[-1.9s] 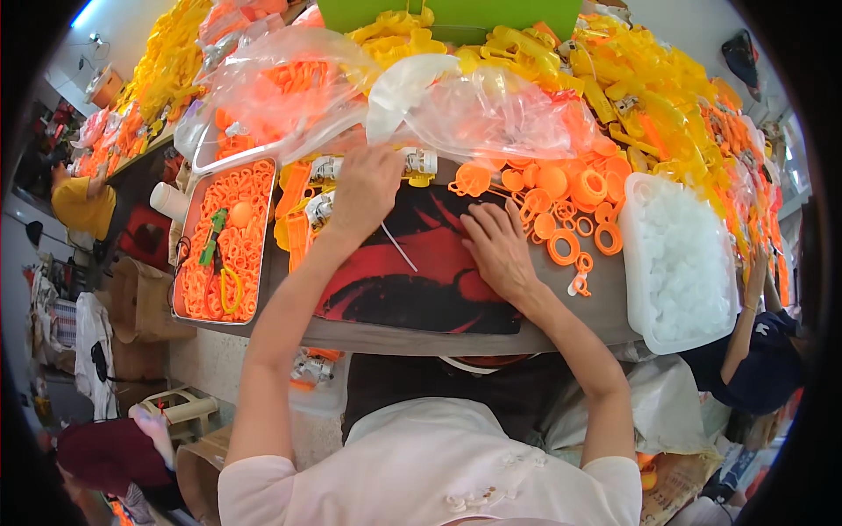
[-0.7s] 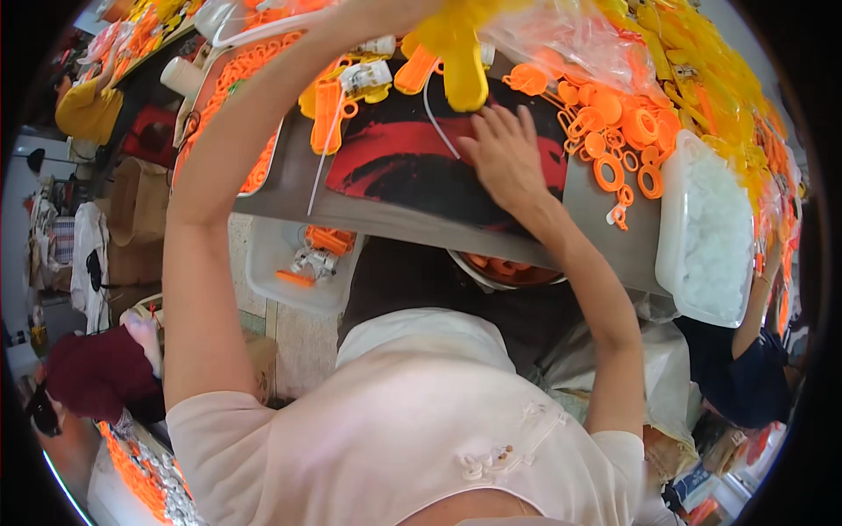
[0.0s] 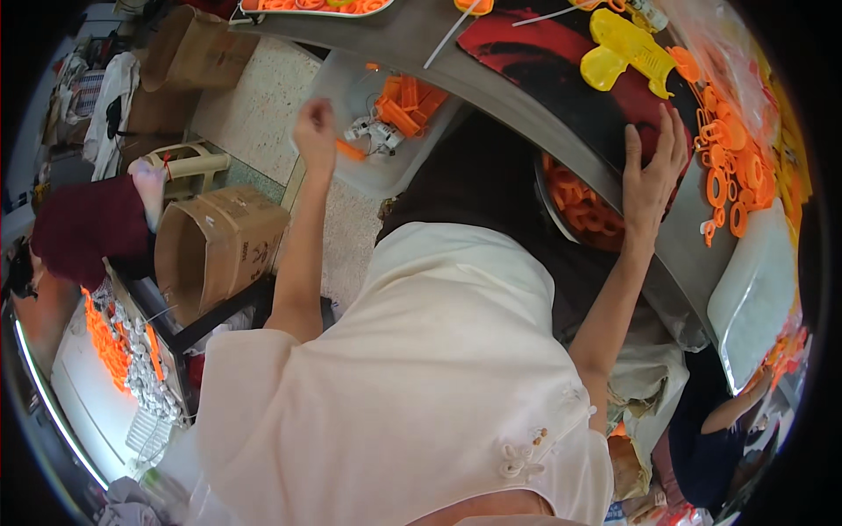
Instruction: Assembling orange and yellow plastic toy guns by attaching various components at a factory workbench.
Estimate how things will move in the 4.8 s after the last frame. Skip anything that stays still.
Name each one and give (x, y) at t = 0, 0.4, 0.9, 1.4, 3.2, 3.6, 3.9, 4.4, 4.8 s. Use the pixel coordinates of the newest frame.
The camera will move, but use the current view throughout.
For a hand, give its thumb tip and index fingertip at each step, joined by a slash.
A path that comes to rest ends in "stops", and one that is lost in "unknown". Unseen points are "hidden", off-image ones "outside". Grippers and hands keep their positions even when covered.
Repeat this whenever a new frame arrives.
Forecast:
yellow toy gun shell half: (628, 50) (628, 50) (628, 50) (628, 50) (612, 64) (624, 70) (629, 75) (612, 64) (618, 70)
white motor unit with tube: (384, 137) (386, 131) (328, 94) (467, 119) (645, 145) (643, 148) (647, 149) (641, 128) (641, 128)
orange battery holder: hidden hidden (373, 127) (413, 107) (702, 207) (702, 207) (702, 207) (702, 207) (682, 169)
left hand: (332, 110)/(328, 101) (391, 134)/(386, 117) (322, 80)/(351, 75) (455, 107)/(462, 93) (603, 57)/(611, 38) (617, 64)/(627, 48) (618, 71)/(626, 52) (608, 74)/(605, 63) (617, 79)/(607, 70)
right hand: (629, 126)/(659, 105) (627, 128)/(647, 107) (569, 135)/(573, 116) (475, 165)/(473, 151) (639, 98)/(641, 98) (637, 104)/(645, 108) (636, 100)/(641, 106) (651, 96)/(658, 97) (696, 202)/(713, 178)

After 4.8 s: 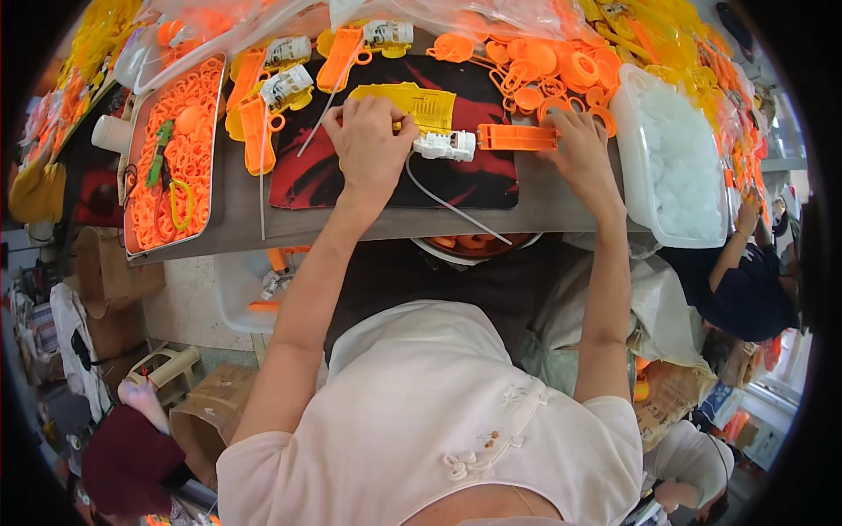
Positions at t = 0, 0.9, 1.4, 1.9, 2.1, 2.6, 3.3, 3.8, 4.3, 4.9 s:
yellow toy gun shell half: (410, 105) (423, 113) (412, 103) (410, 102) (402, 98) (408, 98) (406, 96) (410, 101) (426, 115) (427, 120)
white motor unit with tube: (445, 146) (440, 160) (460, 114) (447, 110) hidden hidden hidden (469, 128) (466, 109) (464, 115)
orange battery holder: (516, 138) (388, 123) (387, 133) (387, 127) (393, 123) stops
left hand: (409, 119)/(396, 120) (385, 137)/(375, 110) (392, 150)/(372, 125) (392, 143)/(375, 118) (400, 137)/(381, 113) stops
right hand: (552, 149)/(551, 116) (451, 179)/(459, 137) (457, 108)/(473, 100) (423, 96)/(431, 92) (428, 90)/(435, 88) (432, 98)/(437, 95) (428, 97)/(423, 89) (424, 98)/(420, 84) (470, 131)/(468, 95) (467, 139)/(469, 103)

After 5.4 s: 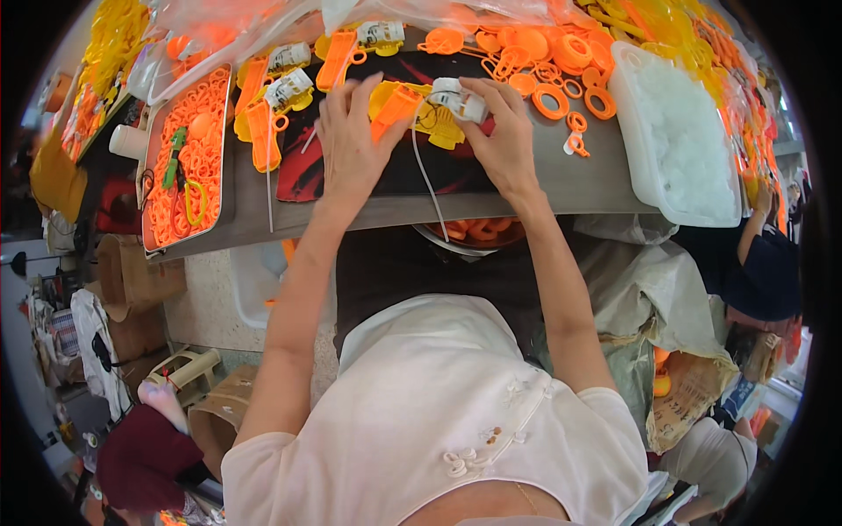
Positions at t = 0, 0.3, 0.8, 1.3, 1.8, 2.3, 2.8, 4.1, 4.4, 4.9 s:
yellow toy gun shell half: (424, 113) (437, 128) (428, 116) (418, 110) (419, 111) (420, 107) (424, 105) (430, 115) (419, 117) (422, 118)
white motor unit with tube: (458, 100) (457, 99) (412, 87) (423, 78) (427, 81) (421, 77) (431, 81) (445, 104) stops
orange battery holder: (395, 112) (385, 124) (369, 146) (369, 146) (369, 146) (369, 146) (370, 135) (399, 137) (397, 126) (398, 116)
orange ring trigger: (576, 145) (576, 145) (576, 145) (576, 145) (576, 145) (576, 145) (576, 145) (576, 146) (528, 136) (465, 165)
left hand: (405, 120)/(388, 81) (433, 101)/(452, 73) (414, 108)/(407, 71) (421, 101)/(409, 64) (417, 103)/(414, 67) (409, 96)/(410, 66) (416, 96)/(432, 70) (432, 116)/(437, 93) (417, 139)/(394, 120) (399, 129)/(390, 121)
right hand: (463, 120)/(467, 83) (449, 115)/(472, 69) (436, 135)/(430, 115) (426, 124)/(430, 116) (428, 127)/(432, 108) (425, 128)/(453, 62) (427, 120)/(456, 61) (576, 150)/(582, 145) (523, 141)/(528, 133) (470, 182)/(468, 162)

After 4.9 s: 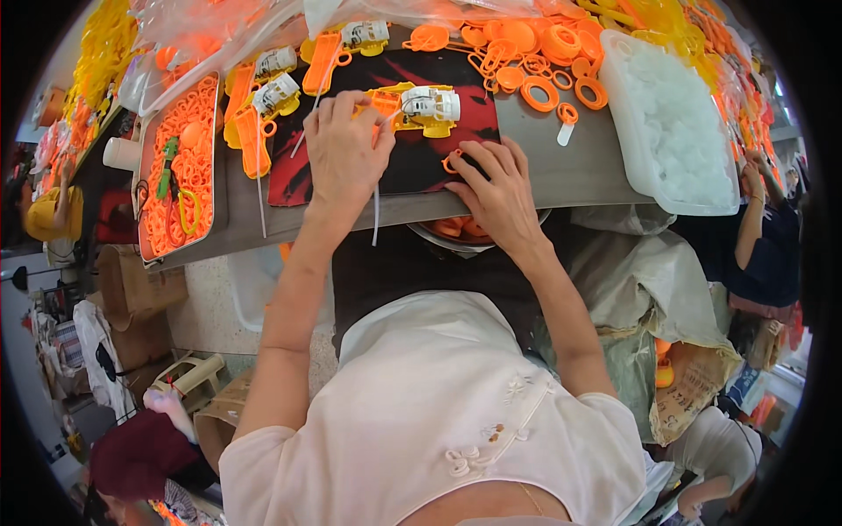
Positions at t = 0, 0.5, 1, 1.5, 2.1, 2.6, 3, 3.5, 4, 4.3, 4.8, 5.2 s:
yellow toy gun shell half: (408, 116) (410, 121) (402, 112) (392, 115) (389, 115) (386, 116) (339, 131) (329, 105) (305, 109) stops
white motor unit with tube: (432, 104) (433, 102) (433, 102) (409, 99) (402, 99) (403, 101) (369, 118) (346, 90) (329, 86) stops
orange battery holder: (383, 116) (394, 145) (389, 152) (356, 144) (365, 106) (347, 116) (334, 123) (320, 132) (298, 134) stops
orange ring trigger: (453, 162) (425, 143) (411, 132) (382, 133) (382, 133) (383, 135) (358, 132) (330, 129) (318, 124) stops
left hand: (386, 128)/(375, 121) (401, 121)/(388, 113) (405, 120)/(384, 110) (387, 108)/(387, 94) (374, 119)/(397, 112) (384, 122)/(401, 100) (358, 150)/(351, 119) (331, 132)/(321, 98) (420, 110)/(419, 91) (428, 120)/(424, 104) (433, 115)/(426, 101) (466, 181)/(466, 168)
right hand: (460, 179)/(456, 158) (428, 162)/(429, 145) (427, 152)/(415, 134) (426, 122)/(417, 89) (420, 115)/(414, 86) (419, 119)/(410, 88) (410, 131)/(421, 91) (486, 104)/(486, 82) (502, 15)/(495, 2) outside outside outside

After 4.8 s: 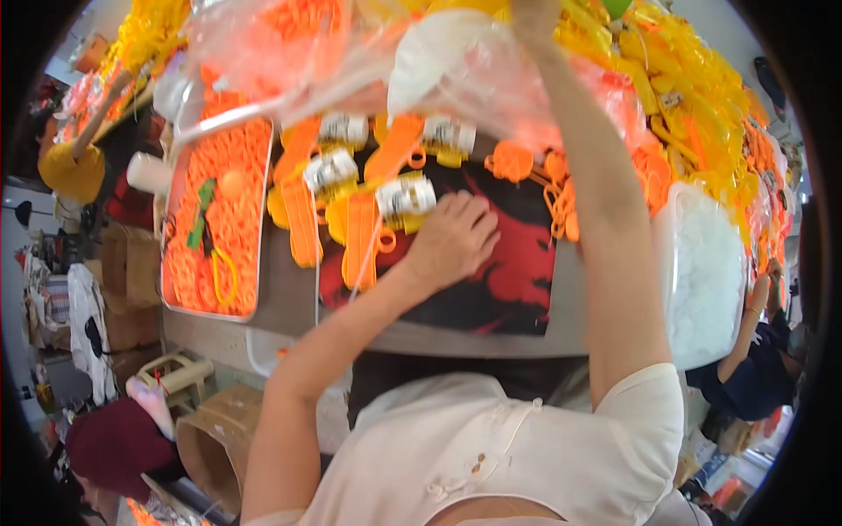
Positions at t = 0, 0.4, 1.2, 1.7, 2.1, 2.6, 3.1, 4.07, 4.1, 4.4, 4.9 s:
yellow toy gun shell half: hidden (600, 135) (495, 250) (492, 270) (492, 270) (492, 270) (492, 270) (490, 255) (489, 252) (489, 248) (491, 241)
white motor unit with tube: hidden hidden (302, 336) (281, 390) (349, 435) (424, 505) (437, 472) (605, 439) (615, 436) (555, 359) (544, 350)
orange battery holder: hidden hidden hidden (320, 365) (370, 387) (440, 431) (349, 408) (568, 363) (587, 364) (620, 301) (605, 310)
left hand: (490, 239)/(488, 226) (509, 325)/(513, 318) (305, 332)/(287, 322) (301, 363)/(272, 352) (356, 380)/(331, 385) (408, 436)/(409, 425) (394, 398)/(393, 395) (473, 237)/(472, 206) (472, 235)/(472, 206) (474, 243)/(463, 207) (470, 238)/(469, 214)
right hand: outside (607, 106)/(597, 96) (551, 286)/(550, 268) (361, 371)/(351, 355) (377, 366)/(374, 355) (405, 431)/(397, 423) (458, 433)/(453, 428) (625, 341)/(611, 343) (639, 340)/(625, 339) (526, 271)/(525, 266) (514, 266)/(516, 265)

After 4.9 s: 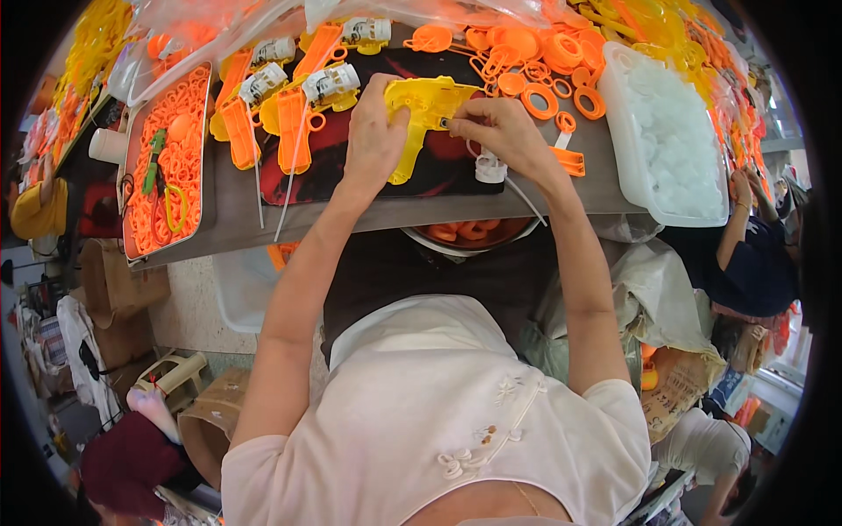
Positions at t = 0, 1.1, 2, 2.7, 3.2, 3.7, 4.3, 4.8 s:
yellow toy gun shell half: (424, 108) (427, 106) (443, 105) (426, 103) (427, 107) (426, 105) (419, 105) (425, 107)
white motor unit with tube: (491, 166) (481, 151) (481, 151) (469, 123) (471, 115) (465, 116) (450, 104) (467, 129)
orange battery holder: (567, 162) (567, 162) (521, 110) (414, 128) (402, 123) (397, 116) (399, 116) (404, 114)
left hand: (403, 109)/(397, 87) (424, 122)/(417, 108) (455, 110)/(431, 91) (398, 129)/(393, 110) (380, 115)/(387, 105) (399, 128)/(387, 102) (403, 130)/(392, 103) (405, 130)/(394, 104)
right hand: (453, 127)/(457, 131) (450, 118)/(463, 106) (533, 128)/(537, 106) (467, 134)/(478, 105) (486, 109)/(471, 98) (480, 124)/(465, 106) (438, 102)/(429, 91) (427, 96)/(418, 88)

